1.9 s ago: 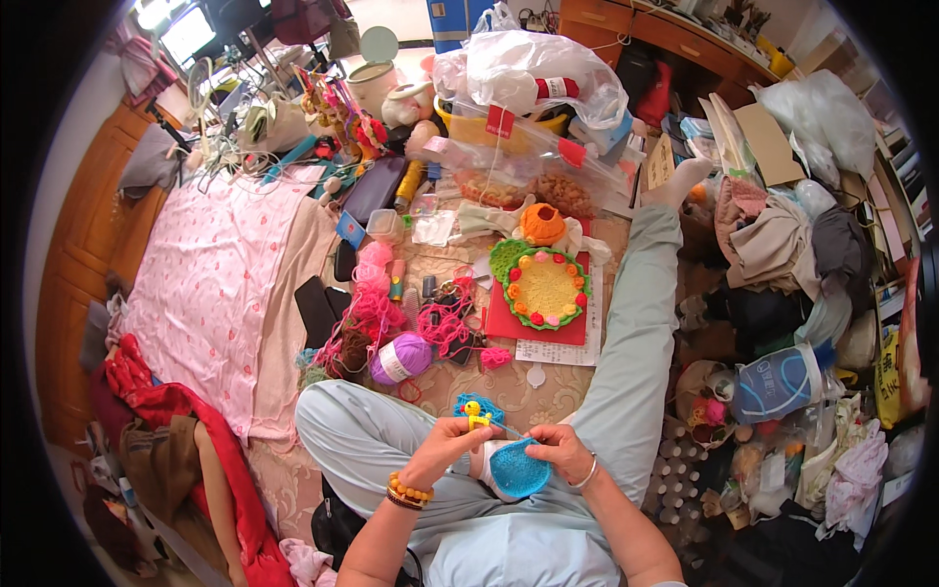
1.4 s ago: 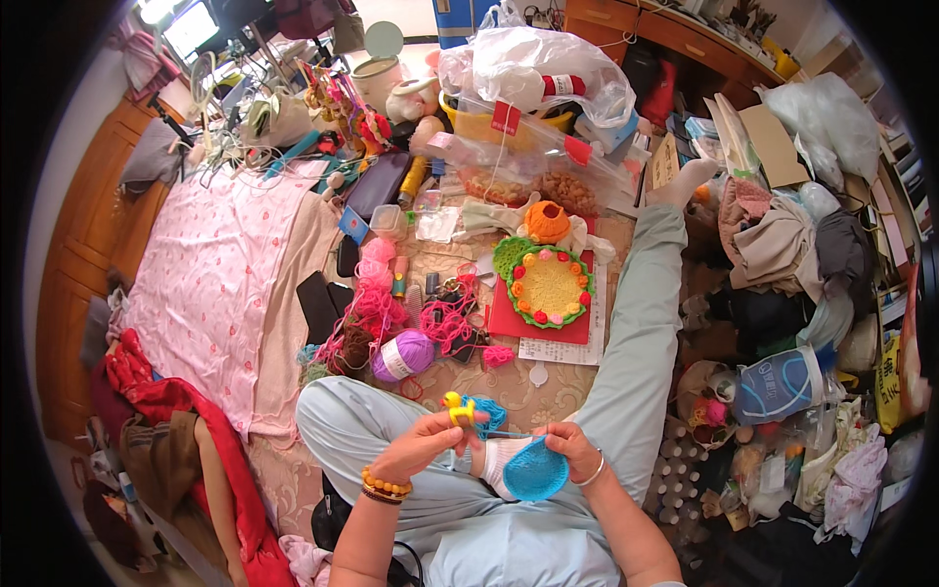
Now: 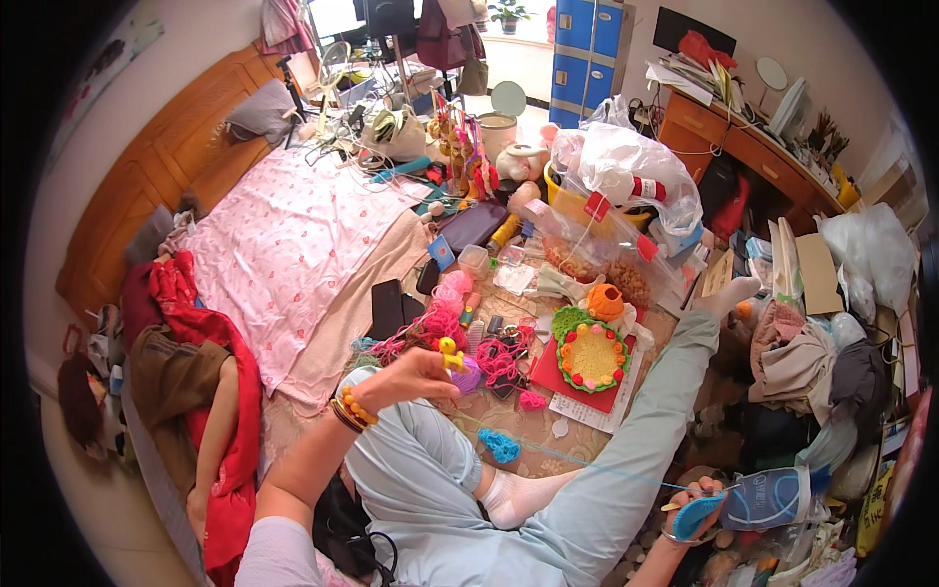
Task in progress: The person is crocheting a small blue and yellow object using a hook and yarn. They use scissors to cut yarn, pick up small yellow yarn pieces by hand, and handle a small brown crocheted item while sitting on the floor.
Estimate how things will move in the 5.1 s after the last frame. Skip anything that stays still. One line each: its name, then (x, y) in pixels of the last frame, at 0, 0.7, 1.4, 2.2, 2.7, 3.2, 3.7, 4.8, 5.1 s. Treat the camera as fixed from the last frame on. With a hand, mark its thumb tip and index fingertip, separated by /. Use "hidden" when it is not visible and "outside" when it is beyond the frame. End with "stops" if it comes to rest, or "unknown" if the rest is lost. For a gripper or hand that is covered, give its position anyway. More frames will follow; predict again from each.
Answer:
round blue crochet piece: (695, 515) (701, 503) (672, 517) (539, 500) (570, 505) (578, 513) (593, 506) stops
left hand: (461, 389)/(472, 376) (324, 292)/(325, 285) (508, 441)/(504, 431) (503, 456)/(513, 438) (479, 450)/(490, 420) (466, 384)/(473, 367) (353, 345)/(362, 330) (490, 451)/(498, 436) (518, 476)/(512, 472)
right hand: (727, 494)/(716, 496) (722, 490)/(717, 485) (708, 493)/(693, 500) (549, 477)/(543, 481) (591, 483)/(582, 488) (599, 490)/(590, 495) (618, 485)/(608, 492) stops

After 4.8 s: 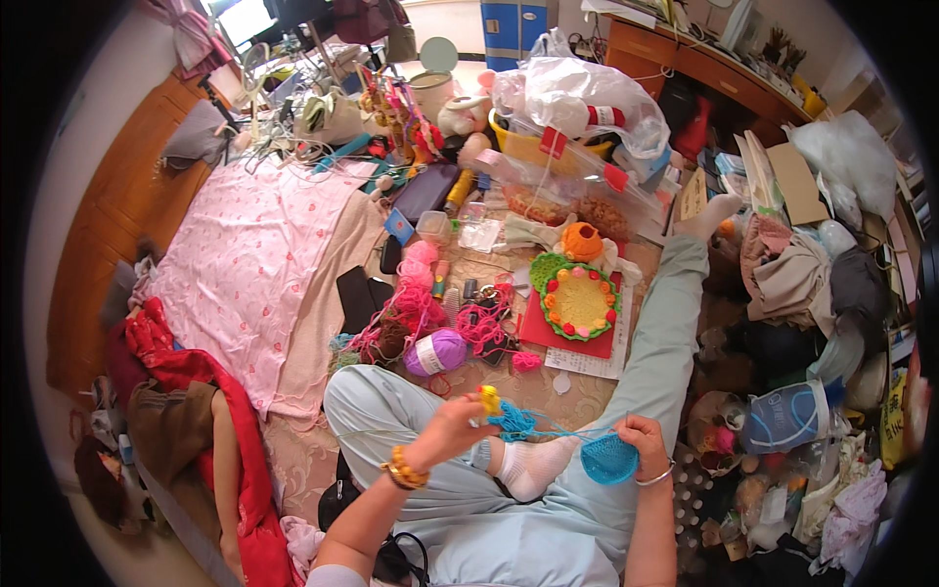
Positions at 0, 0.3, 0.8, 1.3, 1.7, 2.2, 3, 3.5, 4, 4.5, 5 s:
round blue crochet piece: (609, 458) (611, 457) (602, 455) (605, 460) (618, 453) (638, 448) (548, 461) (547, 478) (548, 479) (547, 464) (518, 464)
left hand: (490, 426)/(494, 409) (525, 446)/(518, 442) (500, 452)/(495, 449) (504, 449)/(493, 446) (501, 430)/(493, 419) (515, 449)/(497, 444) (288, 400)/(301, 401) (441, 456)/(435, 441) (465, 447)/(466, 447) (464, 429)/(472, 429) (496, 445)/(501, 442)
right hand: (622, 430)/(616, 436) (626, 430)/(621, 436) (617, 428)/(610, 434) (621, 434)/(615, 440) (647, 424)/(638, 431) (667, 414)/(658, 430) (559, 432)/(557, 437) (546, 460)/(549, 462) (545, 457)/(544, 449) (549, 442)/(541, 431) (514, 441)/(514, 430)

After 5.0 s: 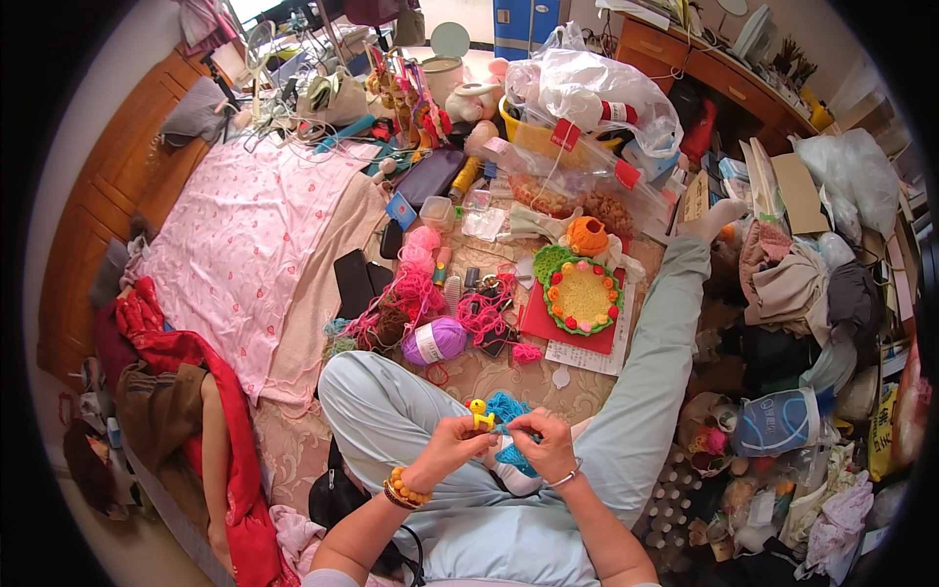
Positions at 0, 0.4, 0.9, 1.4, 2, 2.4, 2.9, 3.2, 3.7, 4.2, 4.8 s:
round blue crochet piece: (516, 458) (512, 455) (513, 466) (518, 468) (509, 461) (527, 458) (532, 467) (536, 479) (535, 471) (619, 450) (529, 469)
left hand: (494, 438)/(499, 435) (495, 437)/(499, 432) (487, 432)/(489, 429) (483, 428)/(483, 427) (495, 433)/(496, 436) (433, 405)/(433, 408) (303, 350)/(288, 330) (528, 433)/(544, 421) (480, 418)/(472, 412) (394, 375)/(388, 374) (484, 408)/(487, 381)
right hand: (512, 435)/(513, 423) (508, 438)/(508, 431) (502, 440)/(500, 425) (515, 429)/(512, 428) (501, 439)/(498, 429) (524, 429)/(526, 426) (521, 443)/(522, 411) (523, 462)/(526, 420) (530, 442)/(529, 436) (636, 409)/(625, 419) (522, 443)/(521, 436)

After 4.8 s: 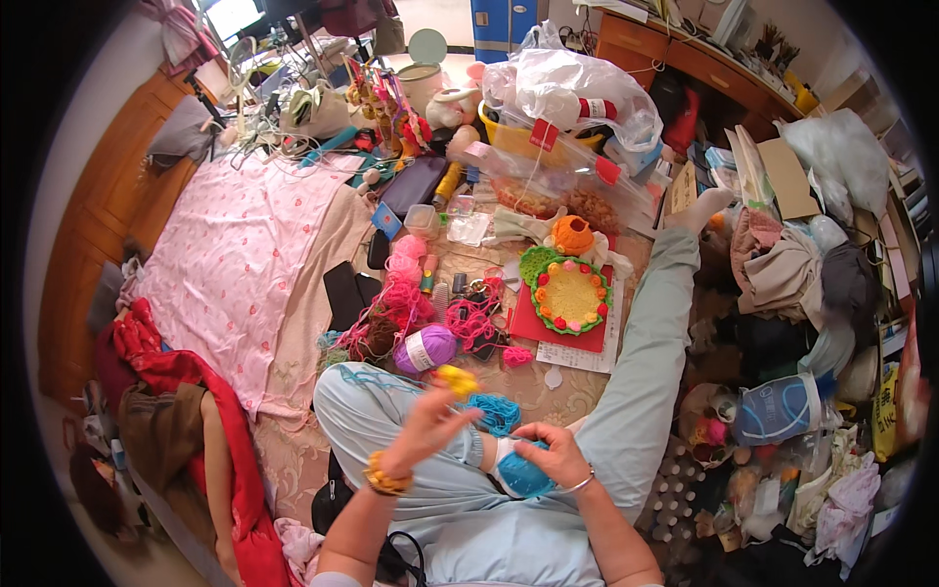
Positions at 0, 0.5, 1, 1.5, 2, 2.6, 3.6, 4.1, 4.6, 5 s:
round blue crochet piece: (525, 471) (514, 470) (514, 461) (514, 460) (515, 462) (507, 466) (503, 468) (502, 464) (501, 466) (502, 457)
left hand: (476, 412)/(478, 385) (514, 447)/(509, 449) (506, 423)/(509, 425) (496, 435)/(498, 437) (525, 443)/(523, 421) (519, 448)/(517, 416) (514, 448)/(500, 401) (514, 444)/(505, 403) (513, 446)/(488, 391) (505, 444)/(495, 401)

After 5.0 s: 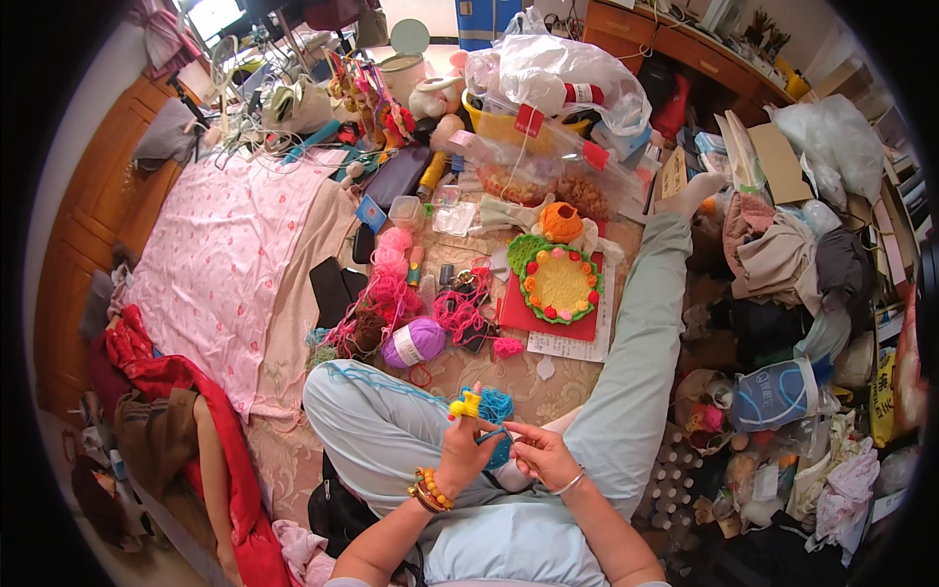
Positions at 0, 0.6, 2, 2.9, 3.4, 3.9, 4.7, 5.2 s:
round blue crochet piece: (496, 451) (497, 452) (497, 454) (497, 454) (492, 451) (486, 454) (481, 437) (484, 419)
crochet hook: (505, 430) (511, 428) (514, 428) (523, 418) (528, 414) (526, 414) hidden hidden
left hand: (499, 437)/(487, 393) (502, 436)/(483, 389) (507, 437)/(494, 396) (510, 435)/(503, 417) (503, 430)/(502, 407) (501, 426)/(499, 428) (495, 408)/(490, 405) (505, 395)/(500, 393)
right hand: (516, 449)/(503, 430) (524, 442)/(514, 425) (523, 437)/(514, 424) (528, 419)/(520, 410) (527, 416)/(524, 411) (528, 409)/(526, 408) (529, 385)/(537, 387) (535, 369)/(539, 372)

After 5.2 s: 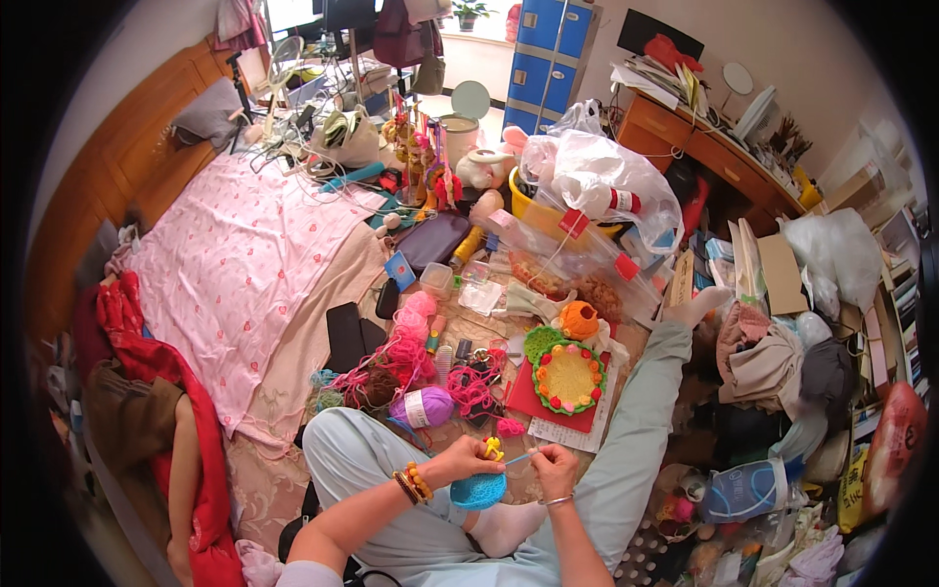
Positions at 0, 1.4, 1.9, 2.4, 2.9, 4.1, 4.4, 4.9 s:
orange yarn ball: (578, 320) (578, 320) (580, 319) (630, 357) (629, 373) (629, 373) (626, 372) (621, 370)
small green crochet coaster: (541, 343) (541, 343) (541, 343) (541, 343) (541, 343) (558, 319) (569, 384) (569, 384)
left hand: (502, 470)/(497, 467) (497, 445)/(494, 447) (500, 446)/(497, 448) stops
right hand: (531, 449)/(534, 452) (541, 435)/(543, 431) (590, 328)/(595, 315) (635, 369)/(641, 366) (571, 333)/(575, 330) (577, 321)/(582, 310) (604, 366)/(607, 355) (621, 388)/(631, 369)

